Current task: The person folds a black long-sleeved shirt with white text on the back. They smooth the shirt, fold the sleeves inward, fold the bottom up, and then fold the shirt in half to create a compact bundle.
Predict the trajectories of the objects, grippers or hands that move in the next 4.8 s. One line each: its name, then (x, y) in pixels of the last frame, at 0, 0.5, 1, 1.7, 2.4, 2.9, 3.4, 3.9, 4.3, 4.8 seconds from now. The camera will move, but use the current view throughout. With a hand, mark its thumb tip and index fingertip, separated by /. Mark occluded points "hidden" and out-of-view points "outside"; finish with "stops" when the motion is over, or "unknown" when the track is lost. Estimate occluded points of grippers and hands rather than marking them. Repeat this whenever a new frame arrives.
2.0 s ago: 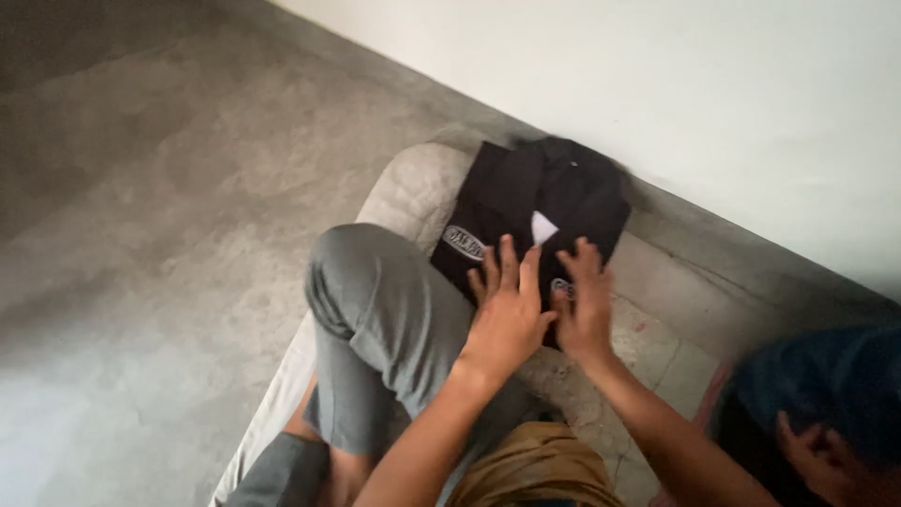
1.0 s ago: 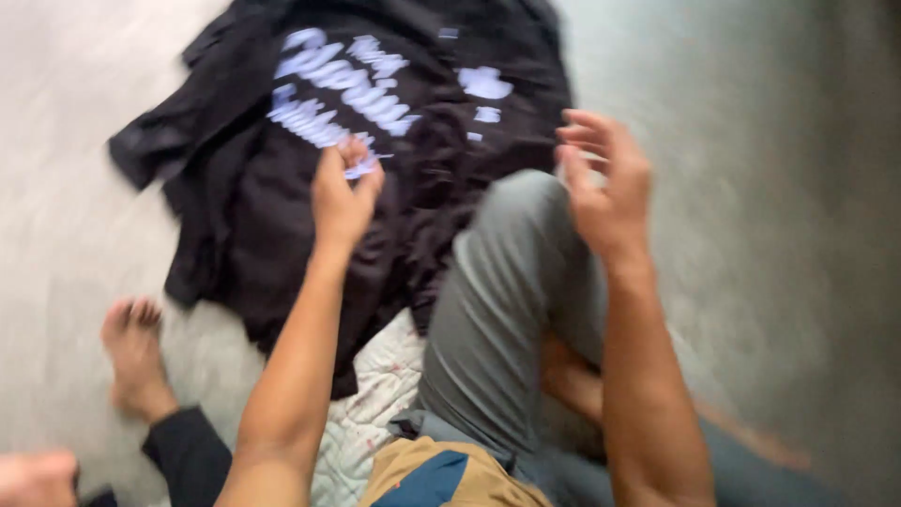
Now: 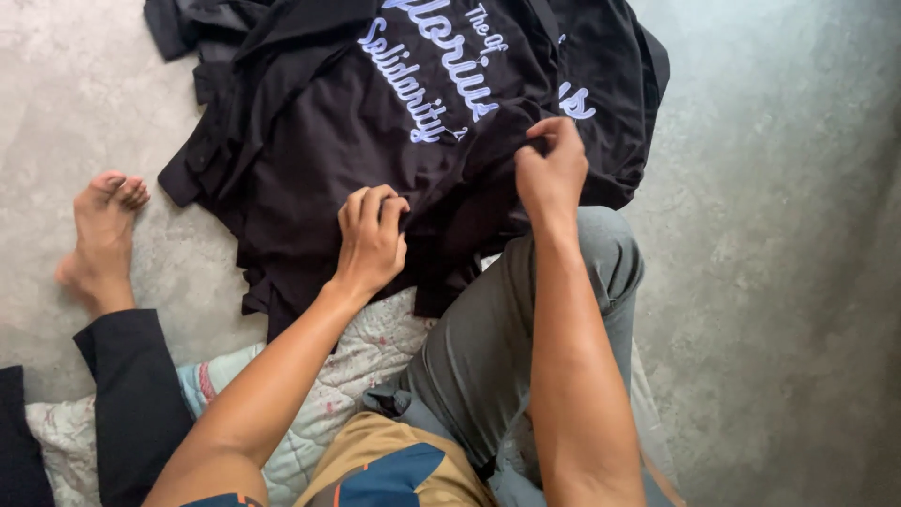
black long-sleeved shirt with white text: (387, 127) (368, 144) (376, 150) (407, 147) (523, 204) (537, 355) (501, 379) (518, 394) (523, 410) (537, 403)
left hand: (397, 234)/(403, 210) (373, 239)/(373, 235) (357, 278)/(357, 276) (375, 274)/(373, 261) (425, 221)/(446, 201) (520, 308)/(530, 309) (433, 321)/(440, 306) (438, 335)/(462, 327) (437, 347)/(458, 318) (494, 336)/(545, 328)
right hand: (532, 151)/(529, 132) (482, 161)/(529, 99) (542, 148)/(550, 104) (621, 193)/(620, 158) (657, 370)/(658, 340) (494, 496)/(497, 495) (495, 448)/(523, 442) (509, 427)/(538, 437) (520, 453)/(547, 463) (526, 456)/(558, 482)

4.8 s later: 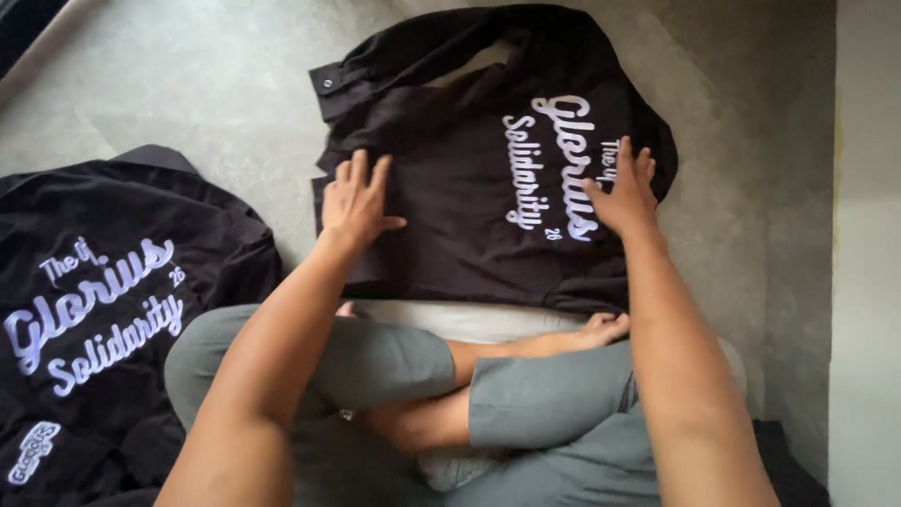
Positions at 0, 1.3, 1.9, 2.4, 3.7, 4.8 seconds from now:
left hand: (400, 224)/(383, 160) (367, 162)/(349, 137) (305, 41)/(296, 61) (341, 105)/(304, 89) (329, 136)/(296, 107) (440, 217)/(415, 167)
right hand: (584, 185)/(627, 140) (556, 212)/(596, 151) (552, 215)/(598, 148) stops

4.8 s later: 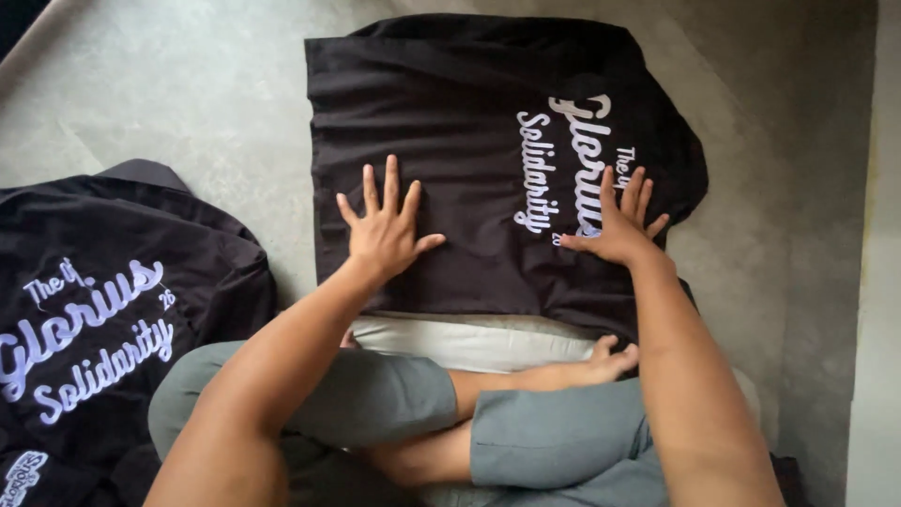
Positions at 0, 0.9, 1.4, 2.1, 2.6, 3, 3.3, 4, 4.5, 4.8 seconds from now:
black long-sleeved shirt with white text: (493, 172) (490, 150) (485, 157) (484, 152) (486, 163) (488, 158) (492, 155) (485, 154) (470, 125) (469, 126)
left hand: (442, 242)/(416, 187) (423, 208)/(405, 146) (364, 286)/(375, 261) (339, 260)/(346, 259) (345, 282)/(348, 273) (348, 286)/(349, 274) (342, 257)/(341, 234) (318, 296)/(322, 274) (286, 193)/(278, 183) (311, 216)/(269, 191)
right hand: (562, 245)/(609, 168) (586, 241)/(611, 183) (558, 251)/(607, 202) (644, 262)/(676, 225) (667, 286)/(692, 266) (664, 290)/(682, 256) (712, 253)/(704, 227) (680, 264)/(668, 260) (734, 168)/(758, 127) (633, 214)/(670, 162)

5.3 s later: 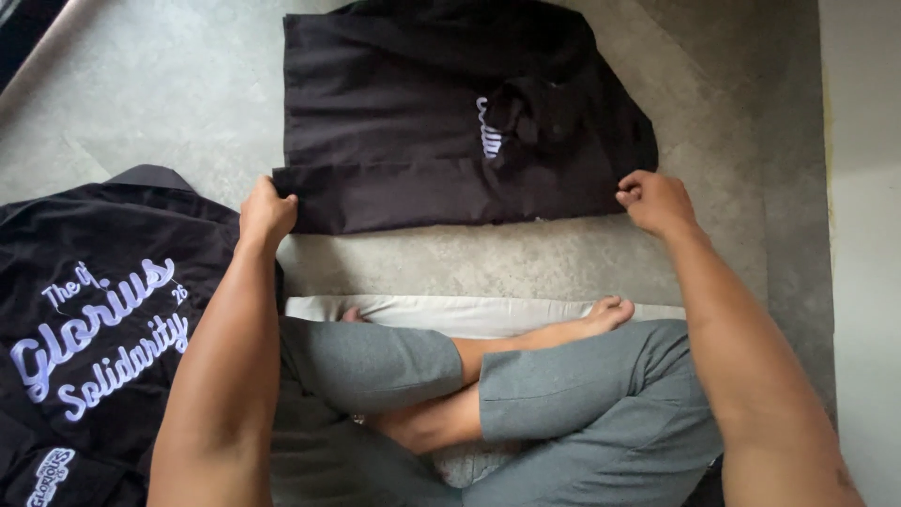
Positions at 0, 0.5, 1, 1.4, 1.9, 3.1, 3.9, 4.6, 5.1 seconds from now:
black long-sleeved shirt with white text: (458, 120) (467, 126) (468, 127) (465, 128) (466, 129) (468, 127) (468, 124) (477, 132) (475, 133)
left hand: (294, 198)/(277, 190) (295, 194)/(286, 186) (303, 188)/(292, 182) (292, 172)/(289, 169) (398, 204)/(388, 175) (547, 285)/(538, 222) (550, 282)/(538, 216) (547, 290)/(545, 226) (545, 290)/(544, 224)
right hand: (621, 195)/(621, 188) (638, 196)/(641, 194) (626, 202)/(635, 181) (627, 185)/(619, 173) (561, 235)/(558, 226) (565, 153)/(608, 96) (566, 129)/(591, 77) (637, 212)/(644, 197) (632, 208)/(641, 209)

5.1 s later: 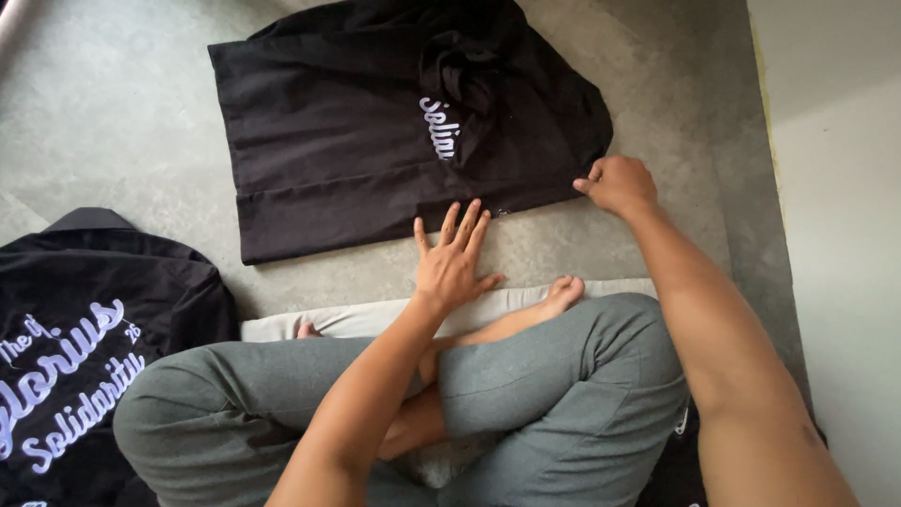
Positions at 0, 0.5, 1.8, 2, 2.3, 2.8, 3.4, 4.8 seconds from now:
left hand: (498, 280)/(487, 213) (493, 282)/(488, 215) (361, 220)/(349, 179) (358, 222)/(323, 177) (326, 208)/(277, 178) (326, 210)/(275, 178) (353, 217)/(315, 166) (277, 172)/(278, 173)
right hand: (579, 184)/(589, 184) (504, 229)/(504, 215) (493, 192)/(503, 191) (550, 179)/(560, 179) (584, 191)/(589, 173) (585, 190)/(593, 187) (563, 189)/(569, 180) (506, 225)/(506, 187)

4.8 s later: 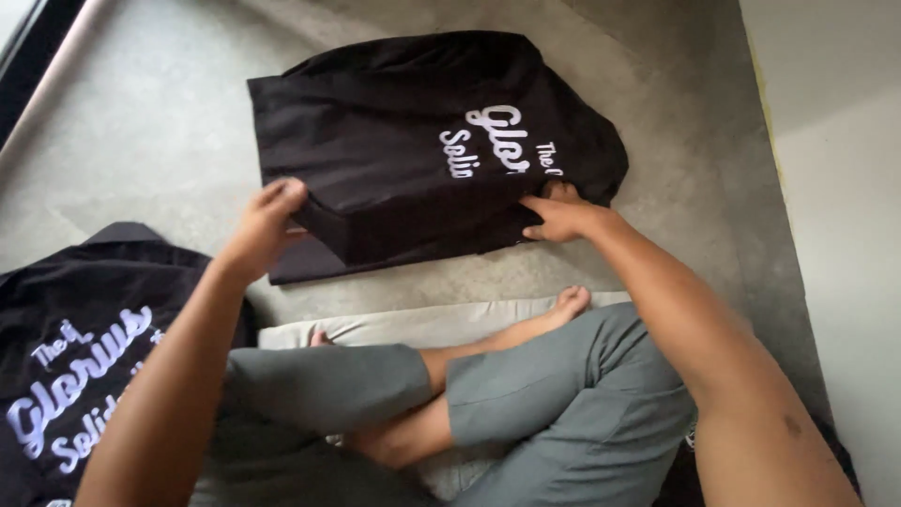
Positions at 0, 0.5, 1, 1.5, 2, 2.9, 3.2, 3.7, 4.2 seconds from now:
left hand: (302, 184)/(303, 186) (342, 263)/(334, 231) (350, 267)/(316, 242) (327, 241)/(302, 220) (309, 212)/(299, 204) (289, 208)/(242, 199) (271, 227)/(241, 205) (265, 230)/(237, 210) (331, 231)/(313, 203)
right hand: (517, 235)/(516, 200) (518, 231)/(513, 221) (485, 259)/(472, 232) (495, 252)/(491, 198) (484, 241)/(498, 182) (564, 199)/(571, 168) (579, 216)/(571, 219) (571, 219)/(576, 218) (571, 223)/(575, 212)

